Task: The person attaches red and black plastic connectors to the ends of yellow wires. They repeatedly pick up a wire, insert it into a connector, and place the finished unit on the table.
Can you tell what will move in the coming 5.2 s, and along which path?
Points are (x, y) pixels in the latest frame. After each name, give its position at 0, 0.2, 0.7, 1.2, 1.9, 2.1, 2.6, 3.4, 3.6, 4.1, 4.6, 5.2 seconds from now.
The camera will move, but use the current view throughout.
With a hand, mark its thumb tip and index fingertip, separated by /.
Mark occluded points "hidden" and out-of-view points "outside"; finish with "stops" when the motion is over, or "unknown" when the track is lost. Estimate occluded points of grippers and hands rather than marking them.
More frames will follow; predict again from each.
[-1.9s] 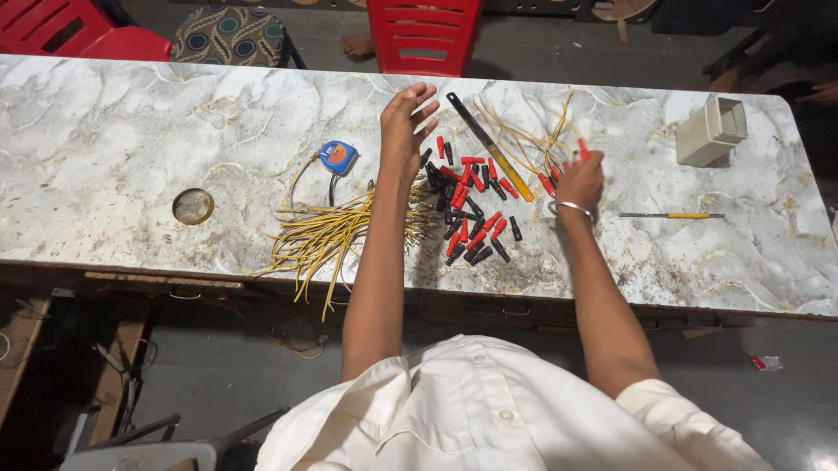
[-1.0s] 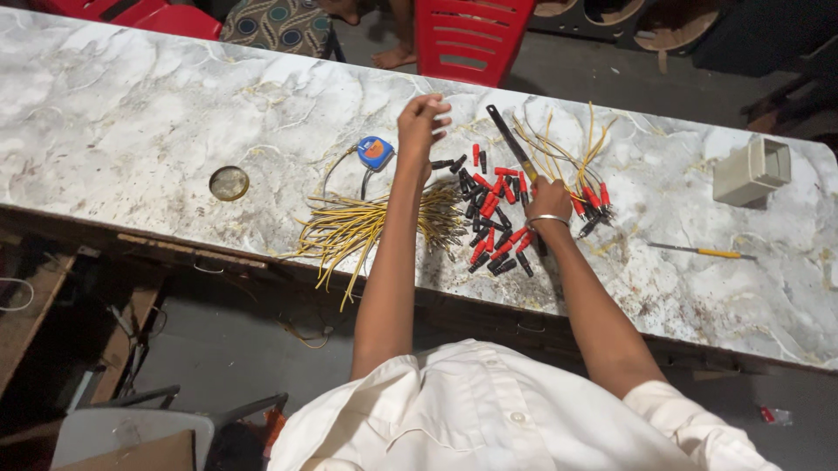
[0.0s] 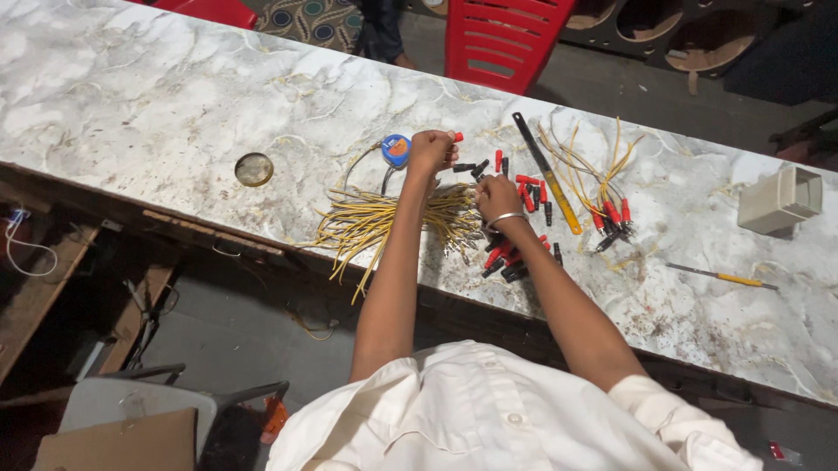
red plastic connector sleeve: (457, 137) (472, 133) (494, 151) (543, 145) (511, 127) (521, 132) (547, 147) (546, 137) (543, 140) (532, 143) (538, 147) (529, 143)
yellow wire with metal tip: (461, 191) (486, 180) (535, 154) (530, 166) (573, 135) (571, 138) (559, 151) (523, 99) (530, 85) (498, 97) (510, 113) (528, 125)
left hand: (455, 119)/(461, 129) (472, 109)/(482, 122) (503, 129)/(495, 162) (546, 124)/(536, 157) (509, 121)/(510, 132) (520, 126)/(522, 129) (550, 148)/(548, 147) (515, 106)/(498, 99) (518, 100)/(512, 91) (508, 86)/(519, 83) (487, 73)/(504, 78) (527, 99)/(538, 104)
right hand: (471, 185)/(474, 180) (494, 163)/(494, 159) (580, 137)/(581, 135) (539, 164)/(536, 158) (589, 143)/(574, 151) (585, 146)/(572, 157) (566, 147)/(550, 165) (561, 140)/(545, 154) (553, 145)/(537, 161) (542, 147)/(532, 162) (549, 151)/(538, 167) (532, 150)/(526, 159)

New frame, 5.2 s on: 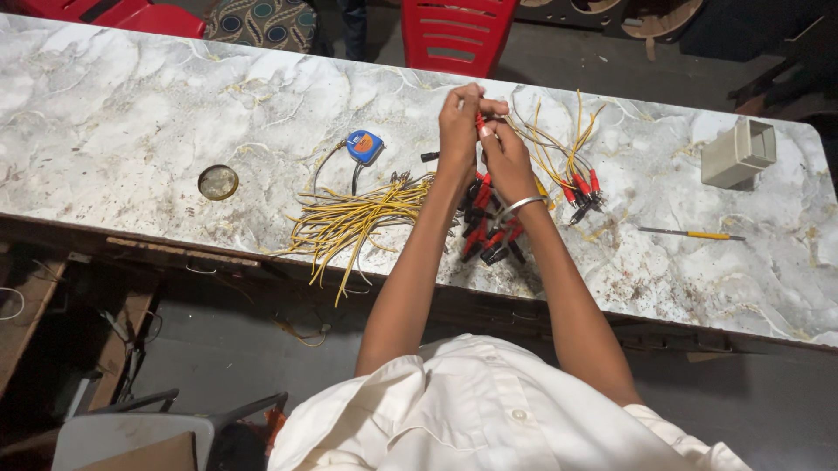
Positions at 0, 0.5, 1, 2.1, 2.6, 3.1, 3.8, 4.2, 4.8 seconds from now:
red plastic connector sleeve: (481, 123) (479, 123) (469, 127) (480, 103) (487, 107) (499, 107) (498, 99) (500, 100) (503, 103)
yellow wire with metal tip: (478, 105) (473, 97) (460, 81) (446, 93) (448, 95) (438, 86) (444, 80) (451, 81) (457, 89)
left hand: (472, 78)/(484, 83) (460, 83)/(481, 94) (456, 78)/(478, 96) (465, 76)/(480, 88) (471, 82)/(488, 89) (495, 88)/(500, 87) (497, 85)/(496, 85) (496, 90)/(494, 89) (495, 93)/(502, 93)
right hand: (485, 130)/(481, 139) (481, 129)/(474, 128) (477, 131)/(470, 141) (506, 120)/(513, 111) (514, 117)/(513, 109) (515, 117)/(516, 113) (519, 111)/(521, 103) (520, 108)/(522, 104) (527, 105)/(529, 112)

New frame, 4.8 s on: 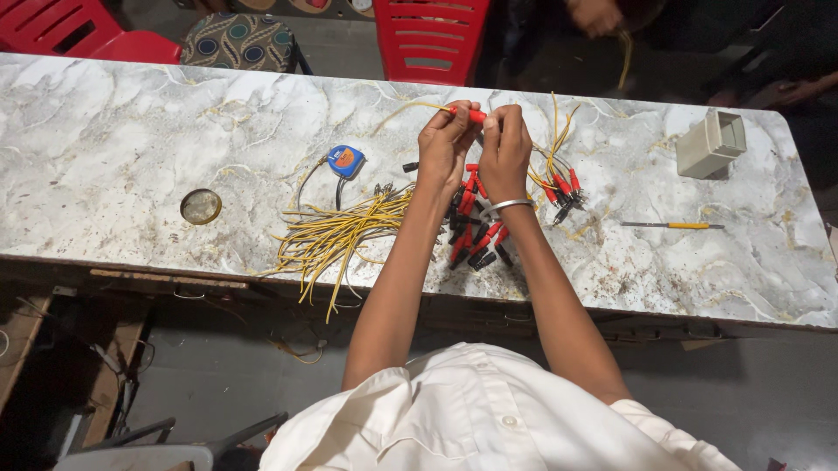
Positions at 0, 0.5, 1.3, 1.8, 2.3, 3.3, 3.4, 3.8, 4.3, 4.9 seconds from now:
red plastic connector sleeve: (470, 115) (476, 110) (456, 115) (449, 112) (451, 116) (446, 116) (449, 108) (451, 110) (446, 135) (438, 140)
yellow wire with metal tip: (424, 105) (417, 94) (393, 95) (378, 118) (392, 103) (381, 65) (390, 63) (394, 88) (421, 107) (385, 101)
left hand: (462, 106)/(469, 105) (470, 103)/(474, 101) (448, 100)/(455, 98) (442, 91)/(449, 91) (443, 93)/(449, 93) (444, 90)/(452, 90) (441, 87)/(449, 85) (439, 85)/(452, 86) (414, 69)/(417, 101) (420, 71)/(406, 105)
right hand: (492, 116)/(495, 122) (498, 122)/(496, 128) (475, 118)/(472, 130) (464, 102)/(469, 105) (462, 112)/(463, 128) (461, 99)/(454, 122) (459, 104)/(454, 123) (462, 114)/(460, 131) (450, 144)/(458, 147) (440, 135)/(445, 144)

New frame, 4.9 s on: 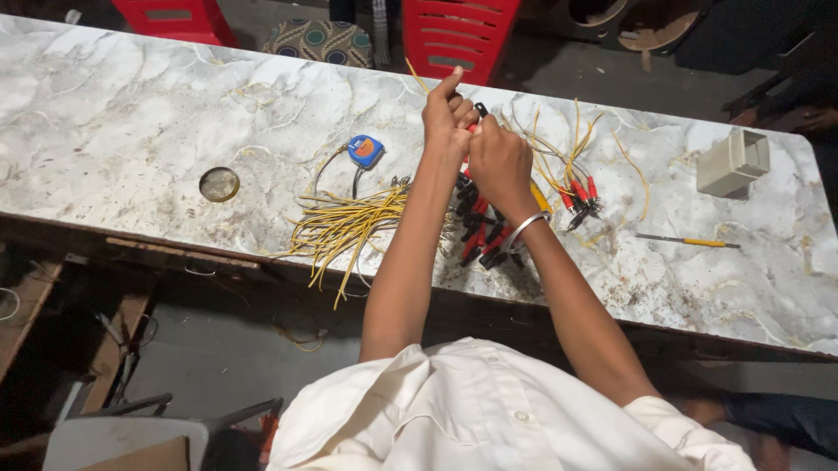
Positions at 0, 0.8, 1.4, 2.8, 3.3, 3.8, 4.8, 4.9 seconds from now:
red plastic connector sleeve: (471, 130) (476, 132) (477, 137) (585, 150) (638, 164) (606, 168) hidden hidden
yellow wire with metal tip: (423, 86) (431, 89) (426, 93) (515, 133) (610, 132) (581, 142) hidden hidden
bunch of wires with red and black plugs: (570, 167) (570, 167) (570, 167) (570, 167) (570, 167) (578, 165) (609, 145) (596, 134)
left hand: (460, 60)/(442, 93) (466, 68)/(450, 95) (462, 70)/(447, 101) (428, 75)/(435, 82) (419, 95)/(425, 95) (425, 101)/(431, 100) (433, 90)/(437, 89) (440, 84)/(445, 82)
right hand: (476, 124)/(480, 133) (486, 124)/(481, 143) (485, 131)/(482, 150) (576, 148)/(578, 145) (627, 156)/(632, 154) (591, 179)/(597, 169) (618, 152)/(633, 153) (602, 141)/(614, 135)

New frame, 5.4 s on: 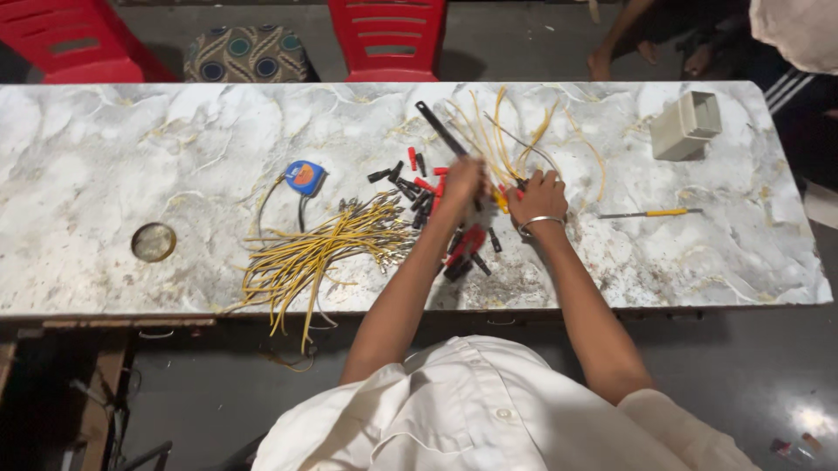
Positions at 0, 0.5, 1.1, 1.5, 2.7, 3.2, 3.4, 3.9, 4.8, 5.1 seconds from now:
bunch of wires with red and black plugs: (511, 167) (528, 164) (536, 166) (535, 166) (521, 176) stops
red plastic connector sleeve: hidden hidden hidden hidden (391, 207) (409, 179) (436, 164) (472, 158) (389, 126) (369, 135)
yellow wire with metal tip: hidden hidden hidden hidden (308, 235) (370, 180) (403, 171) (451, 155) (447, 177) (478, 164)
left hand: (483, 154)/(487, 163) (554, 176)/(523, 189) (553, 199)/(537, 173) (553, 202)/(537, 177) (330, 220)/(309, 216) (382, 176)/(378, 166) (408, 169)/(407, 162) (454, 153)/(450, 148) (374, 109)/(390, 107) (355, 125)/(379, 117)
right hand: (509, 181)/(538, 167) (583, 157)/(588, 151) (565, 165)/(564, 154) (555, 173)/(559, 172) (376, 208)/(378, 190) (401, 166)/(410, 147) (434, 154)/(446, 137) (462, 147)/(474, 138) (424, 198)/(418, 204) (465, 161)/(452, 161)

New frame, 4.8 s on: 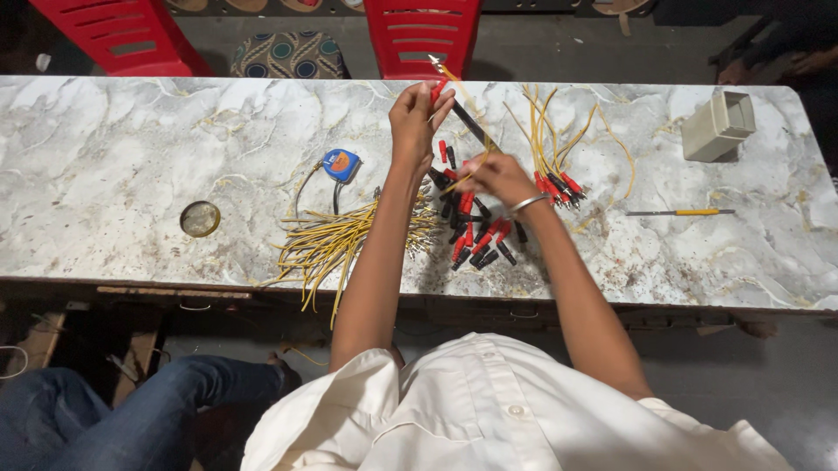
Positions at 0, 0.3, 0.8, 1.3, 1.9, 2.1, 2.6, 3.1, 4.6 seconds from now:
red plastic connector sleeve: (436, 93) (416, 103) (441, 117) (456, 106) (469, 103) (496, 105) (488, 124) (479, 124) (461, 107)
yellow wire with metal tip: (487, 141) (518, 126) (521, 122) (521, 104) (488, 103) (466, 101) (462, 122) (450, 123) (423, 114)
left hand: (424, 76)/(438, 77) (405, 92)/(427, 87) (426, 92)/(438, 106) (455, 96)/(452, 95) (428, 76)/(449, 65) (395, 82)/(412, 68) (444, 98)/(467, 92) (468, 98)/(473, 96) (461, 87)/(469, 92)
right hand: (465, 160)/(458, 168) (506, 122)/(493, 124) (515, 117)/(503, 117) (506, 91)/(495, 89) (486, 81)/(473, 80) (512, 77)/(499, 78) (507, 100)/(497, 95) (489, 111)/(492, 102) (481, 103)/(483, 95)

